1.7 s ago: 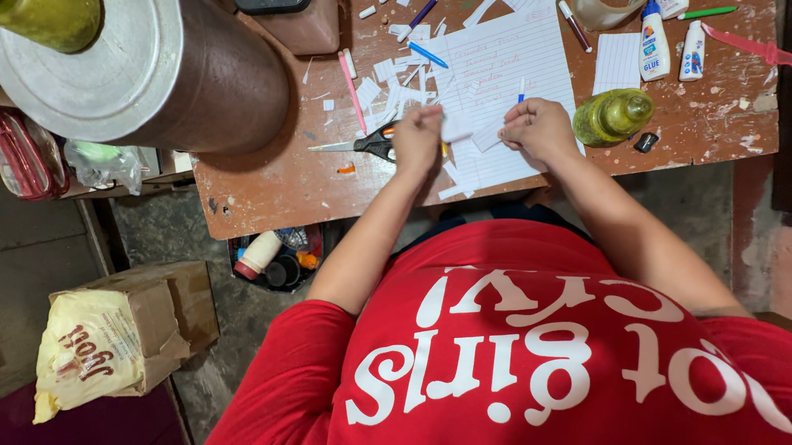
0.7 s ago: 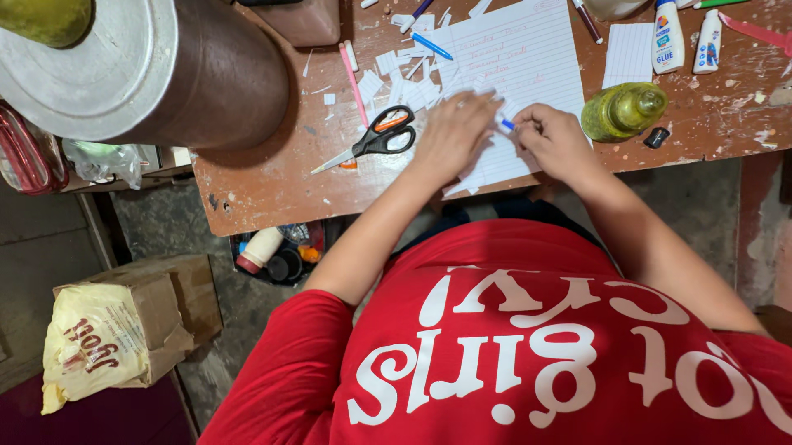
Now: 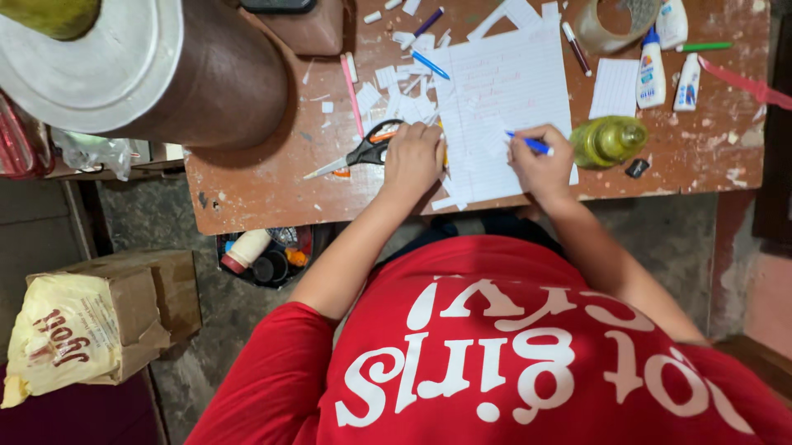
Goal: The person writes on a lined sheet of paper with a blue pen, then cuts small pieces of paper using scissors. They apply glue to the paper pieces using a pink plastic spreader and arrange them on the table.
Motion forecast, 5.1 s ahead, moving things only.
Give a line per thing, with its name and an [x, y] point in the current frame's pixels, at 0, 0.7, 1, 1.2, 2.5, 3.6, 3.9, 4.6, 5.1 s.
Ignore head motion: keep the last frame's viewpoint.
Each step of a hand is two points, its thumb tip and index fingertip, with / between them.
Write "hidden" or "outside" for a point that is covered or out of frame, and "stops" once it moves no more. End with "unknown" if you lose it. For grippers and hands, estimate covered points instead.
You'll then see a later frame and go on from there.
blue pen: [532, 143] [533, 144] [521, 148] [518, 147] [521, 145] [520, 144] [527, 144] [528, 141] [545, 132]
small paper label reading Salt: [493, 133] [502, 141] [498, 141] [495, 141] [495, 139] [495, 140] [496, 140] [499, 140] [482, 90]
left hand: [442, 143]/[438, 135] [486, 144]/[493, 126] [482, 149]/[497, 132] [479, 149]/[496, 132] [483, 146]/[493, 132] [481, 146]/[492, 134] [481, 147]/[492, 134] [483, 148]/[493, 136] [437, 93]/[440, 83]
right hand: [515, 135]/[518, 135] [519, 140]/[523, 138] [508, 145]/[513, 141] [506, 145]/[510, 142] [510, 143]/[513, 142] [508, 141]/[512, 141] [515, 140]/[519, 139] [517, 140]/[521, 140] [536, 127]/[539, 128]

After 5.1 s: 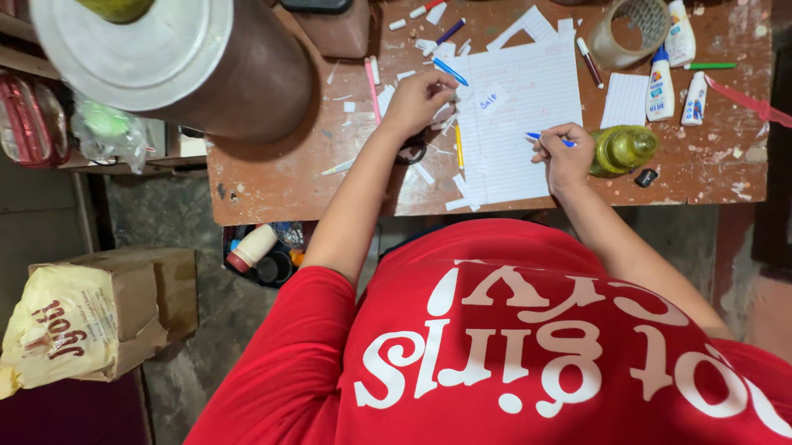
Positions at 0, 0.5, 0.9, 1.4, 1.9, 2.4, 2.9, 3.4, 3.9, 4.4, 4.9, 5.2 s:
blue pen: [552, 140] [546, 122] [556, 130] [565, 142] [556, 164] [524, 155] [519, 152] [523, 153] [524, 151] stops
small paper label reading Salt: hidden hidden hidden [478, 105] [513, 143] [504, 148] stops
left hand: [450, 97]/[452, 88] [435, 119]/[434, 97] [440, 120]/[435, 98] [465, 102]/[459, 98] [502, 150]/[488, 137] [490, 152]/[503, 138] stops
right hand: [543, 135]/[546, 136] [544, 119]/[534, 117] [552, 128]/[543, 126] [559, 140]/[549, 138] [544, 161]/[549, 157] [514, 154]/[520, 152] [509, 152]/[514, 149] [514, 152]/[518, 151] [514, 150]/[519, 149] [514, 148]/[519, 145] [518, 146]/[522, 144] [520, 146]/[524, 145]

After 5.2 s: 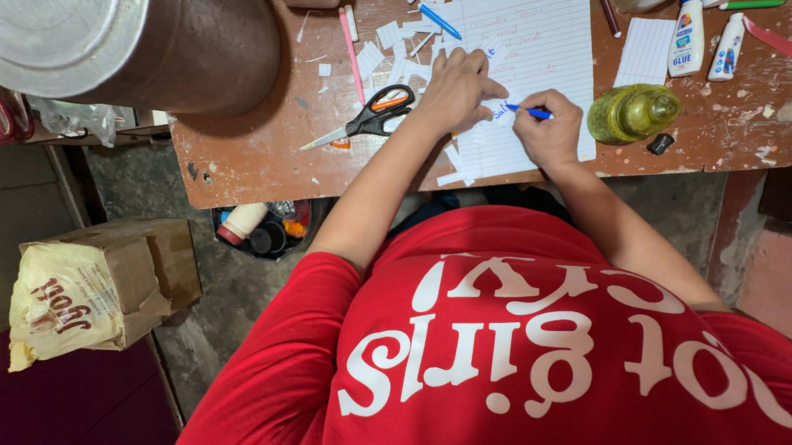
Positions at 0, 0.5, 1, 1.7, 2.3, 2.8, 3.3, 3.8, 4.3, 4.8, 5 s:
blue pen: [532, 111] [549, 99] [389, 49] [394, 41] [394, 41] [394, 41] [394, 41] [394, 41] [394, 41] [394, 41] hidden
small paper label reading Salt: [501, 112] [492, 112] [492, 112] [492, 112] [499, 105] [514, 104] [652, 196] [717, 154] [756, 135] [765, 151] [764, 160]
left hand: [488, 121]/[506, 97] [478, 95]/[482, 75] [344, 112]/[343, 96] [378, 108]/[378, 95] [460, 119]/[468, 109] [480, 118]/[485, 101] [548, 171]/[560, 148] [595, 188]/[617, 170] [583, 223]/[607, 212] [643, 227]/[651, 201] [696, 220]/[690, 168]
right hand: [523, 108]/[528, 107] [536, 96]/[544, 93] [399, 86]/[394, 68] [527, 84]/[535, 65] [508, 106]/[523, 67] [504, 111]/[507, 100] [625, 195]/[623, 171] [706, 144]/[711, 138] [737, 132]/[740, 129] [749, 152]/[757, 154] [750, 158]/[759, 160]

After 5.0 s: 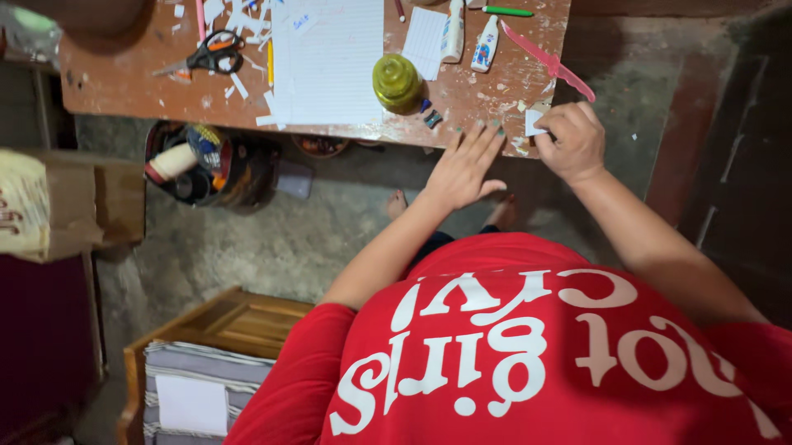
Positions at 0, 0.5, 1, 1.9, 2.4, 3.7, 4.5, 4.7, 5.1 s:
small paper label reading Salt: [536, 122] [506, 106] [493, 99] [483, 103] [482, 101] [486, 102] [485, 102] [483, 104] [482, 110]
pink plastic knife spreader: [549, 63] [549, 63] [541, 36] [516, 101] [490, 112] [495, 106] [548, 102] [564, 96] [517, 87]
left hand: [503, 184]/[497, 133] [489, 152]/[466, 117] [493, 150]/[478, 116] [496, 160]/[478, 118] [495, 160]/[477, 118] [497, 159]/[480, 118] [496, 157]/[480, 118] [495, 158]/[478, 120] [479, 145]/[472, 119]
right hand: [540, 128]/[542, 127] [514, 116]/[513, 112] [537, 61]/[551, 31] [538, 118]/[516, 97] [505, 136]/[494, 112] [503, 110]/[494, 103] [511, 105]/[507, 98] [519, 106]/[515, 101] [531, 89]/[512, 67]

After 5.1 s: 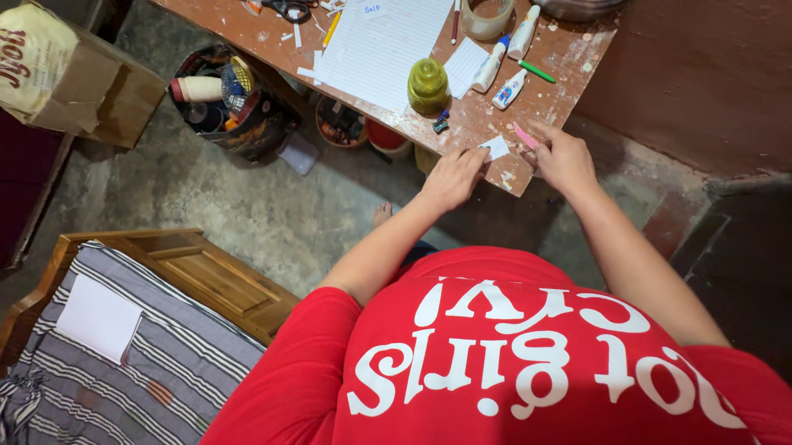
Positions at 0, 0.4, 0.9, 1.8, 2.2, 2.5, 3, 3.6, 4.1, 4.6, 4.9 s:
pink plastic knife spreader: [530, 140] [553, 151] [541, 121] [549, 161] [556, 158] [526, 145] [528, 148] [516, 141] [522, 156] [513, 144] [510, 153]
small white glue tube: [509, 90] [509, 90] [534, 91] [516, 144] [525, 128] [502, 129] [512, 137] [491, 129] [505, 142] [497, 133] [500, 136]
left hand: [480, 176]/[484, 151] [473, 160]/[468, 131] [461, 144]/[461, 114] [458, 179]/[469, 162] [472, 192]/[491, 158] [471, 191]/[490, 156] stops
right hand: [540, 147]/[533, 124] [554, 143]/[570, 108] [516, 107]/[534, 108] [524, 161]/[539, 163] [545, 138]/[554, 142] [518, 141]/[528, 133] [524, 152]/[537, 142] [509, 142]/[521, 131] [514, 156]/[527, 144] [511, 148]/[521, 134] [510, 155]/[519, 140]

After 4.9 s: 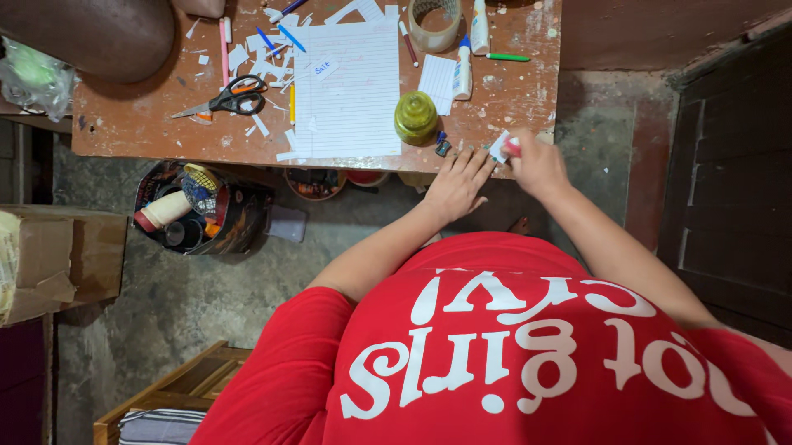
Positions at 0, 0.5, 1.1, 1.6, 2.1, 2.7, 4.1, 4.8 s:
small paper label reading Salt: [501, 147] [504, 148] [504, 151] [499, 152] [503, 150] [504, 152] [503, 129] [503, 129]
pink plastic knife spreader: [511, 148] [530, 140] [524, 136] [508, 149] [553, 124] [553, 153] [603, 132] [560, 99]
small white glue tube: [510, 145] [520, 142] [517, 141] [508, 146] [534, 124] [537, 135] [507, 65] [498, 63]
left hand: [484, 200]/[493, 158] [486, 202]/[494, 160] [486, 209]/[495, 162] [488, 208]/[493, 161] [489, 208]/[494, 161] [491, 209]/[495, 164] [510, 70]/[504, 59] [499, 74]/[492, 57]
right hand: [511, 150]/[514, 134] [518, 139]/[528, 128] [514, 143]/[521, 122] [515, 152]/[512, 136] [534, 125]/[545, 118] [543, 130]/[545, 125] [584, 102]/[577, 109] [569, 107]/[557, 98]

